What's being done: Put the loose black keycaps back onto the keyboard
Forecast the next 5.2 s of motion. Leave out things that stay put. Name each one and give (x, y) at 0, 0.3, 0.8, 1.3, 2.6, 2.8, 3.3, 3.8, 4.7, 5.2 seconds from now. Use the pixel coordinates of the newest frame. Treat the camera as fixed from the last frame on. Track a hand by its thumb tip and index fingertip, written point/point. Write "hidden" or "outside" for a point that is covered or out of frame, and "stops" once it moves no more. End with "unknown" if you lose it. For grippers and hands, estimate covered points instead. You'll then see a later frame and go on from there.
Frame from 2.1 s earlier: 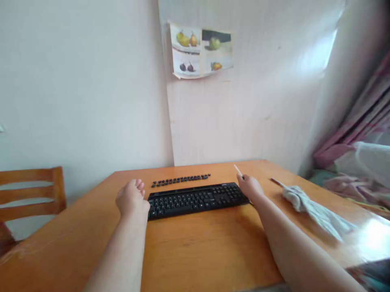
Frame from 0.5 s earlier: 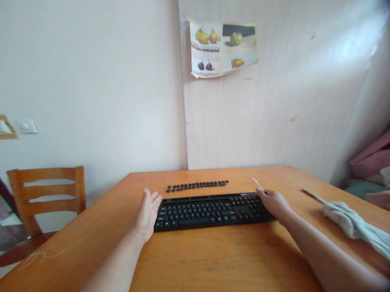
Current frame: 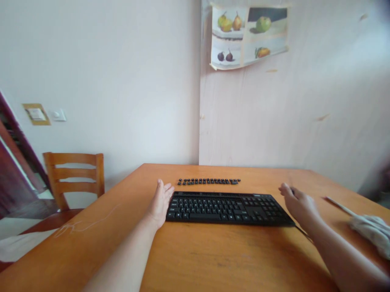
wire keycap puller with black handle: (293, 192) (303, 189) (267, 187) (198, 181) (180, 192) (181, 191) (182, 190) (185, 183) (189, 179) (184, 188)
wide black keycap: hidden hidden hidden hidden (172, 199) (172, 199) (172, 196) (170, 192) (174, 189) (175, 191)
left hand: (158, 181)/(172, 184) (158, 182)/(172, 185) (158, 184)/(173, 185) (157, 185)/(174, 185) (157, 184)/(174, 186) (157, 184)/(174, 186) (158, 184)/(175, 186) (165, 184)/(174, 188) (174, 189)/(175, 188) (175, 190)/(177, 188)
right hand: (283, 185)/(281, 193) (291, 180)/(284, 189) (255, 188)/(252, 186) (187, 184)/(190, 184) (173, 197)/(176, 200) (174, 195)/(177, 199) (175, 192)/(178, 197) (177, 184)/(180, 187) (183, 179)/(182, 183) (179, 192)/(178, 190)

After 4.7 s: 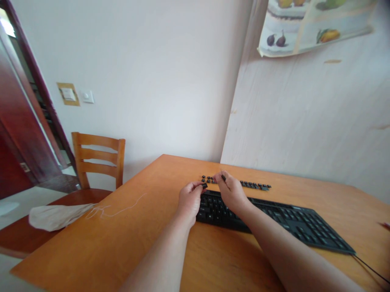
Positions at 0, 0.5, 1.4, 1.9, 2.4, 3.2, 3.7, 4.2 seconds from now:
wire keycap puller with black handle: (223, 178) (215, 186) (214, 178) (210, 179) (210, 179) (222, 171) (219, 183) (214, 188)
left hand: (205, 186)/(204, 184) (206, 186)/(207, 185) (194, 182)/(194, 184) (194, 182)/(195, 184) (194, 182)/(195, 184) (195, 182)/(196, 185) stops
right hand: (217, 176)/(213, 180) (210, 190)/(207, 187) (210, 184)/(211, 183) (207, 185)/(208, 184) (208, 185)/(208, 185) (217, 166)/(215, 176) (211, 189)/(212, 190) (208, 194)/(210, 197)

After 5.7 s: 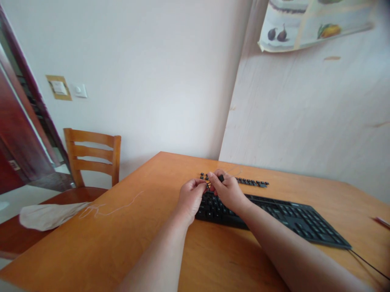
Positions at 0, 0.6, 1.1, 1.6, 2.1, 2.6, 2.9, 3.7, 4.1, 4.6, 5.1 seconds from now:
wire keycap puller with black handle: (220, 178) (224, 174) (217, 183) (220, 178) (214, 188) (214, 184) (214, 184) (216, 184) (222, 175) (216, 178) (214, 178)
small black keycap: (206, 186) (205, 183) (204, 183) (202, 184) (202, 186) (203, 187) (204, 187) (205, 186) (213, 180) (211, 182) (209, 182)
left hand: (207, 185)/(207, 185) (205, 183)/(203, 182) (206, 183)/(204, 182) (203, 183)/(201, 182) (198, 183)/(199, 182) (201, 183)/(202, 183) (206, 182)/(206, 183) (206, 184)/(203, 181) (198, 182)/(197, 181) stops
right hand: (210, 175)/(213, 184) (218, 170)/(217, 177) (209, 187)/(207, 182) (214, 182)/(214, 184) (210, 194)/(209, 193) (210, 189)/(210, 189) (209, 188)/(207, 185) (210, 188)/(207, 188) (216, 180)/(216, 181) (214, 183)/(213, 183) (212, 184)/(211, 183)

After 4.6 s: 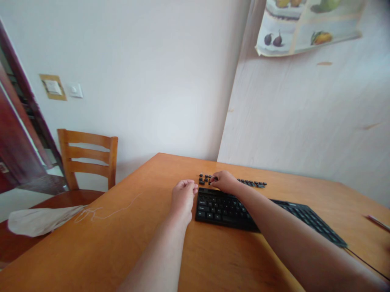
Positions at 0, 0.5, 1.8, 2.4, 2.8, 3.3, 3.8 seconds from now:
wire keycap puller with black handle: (215, 179) (213, 180) (227, 181) (230, 181) (252, 215) (240, 261) (252, 273)
right hand: (213, 185)/(212, 185) (211, 185)/(210, 185) (220, 183)/(220, 184) (224, 184)/(221, 184) (242, 217)/(232, 215) (243, 257)/(234, 260) (259, 269)/(248, 269)

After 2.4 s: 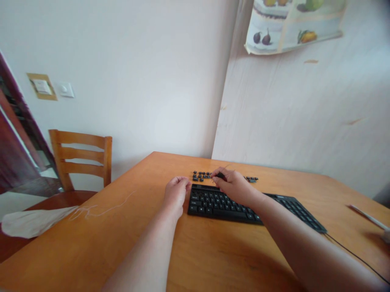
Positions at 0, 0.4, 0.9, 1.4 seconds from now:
wire keycap puller with black handle: (221, 176) (239, 206) (228, 249) (236, 257)
right hand: (214, 179)/(212, 179) (229, 209)/(221, 208) (230, 246)/(223, 248) (242, 254)/(233, 255)

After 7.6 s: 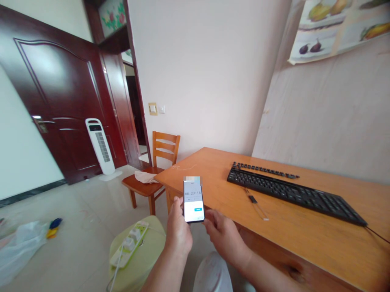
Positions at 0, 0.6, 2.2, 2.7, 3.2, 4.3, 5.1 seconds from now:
smartphone: (193, 200) (196, 198) (202, 198) stops
white charging cable: (148, 226) (148, 226) (148, 226) (148, 226) hidden (147, 218) hidden
right hand: (206, 221)/(203, 217) (214, 228)/(205, 207) (189, 246)/(182, 239) (186, 242)/(180, 237) (185, 253)/(179, 245) (181, 217)/(177, 223) unknown

